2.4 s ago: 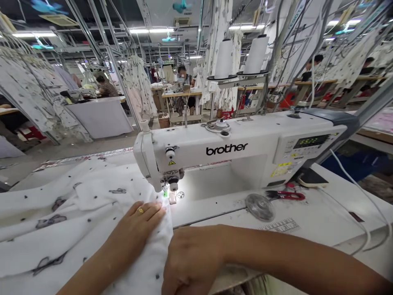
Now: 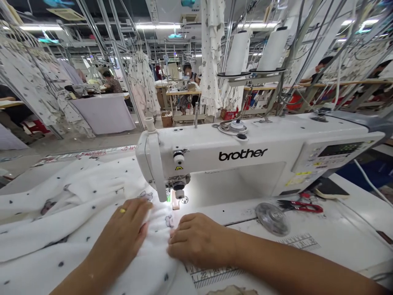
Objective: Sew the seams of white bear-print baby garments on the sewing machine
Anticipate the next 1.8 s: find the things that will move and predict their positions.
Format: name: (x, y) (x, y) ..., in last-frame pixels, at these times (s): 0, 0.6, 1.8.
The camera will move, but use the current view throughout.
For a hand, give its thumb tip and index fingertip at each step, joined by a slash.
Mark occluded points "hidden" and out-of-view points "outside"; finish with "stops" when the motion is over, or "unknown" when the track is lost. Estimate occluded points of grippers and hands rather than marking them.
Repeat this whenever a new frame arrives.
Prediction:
left hand: (142, 221)/(150, 215) (142, 210)/(166, 201) (150, 203)/(155, 202)
right hand: (172, 249)/(181, 255) (173, 229)/(175, 238) (173, 216)/(166, 220)

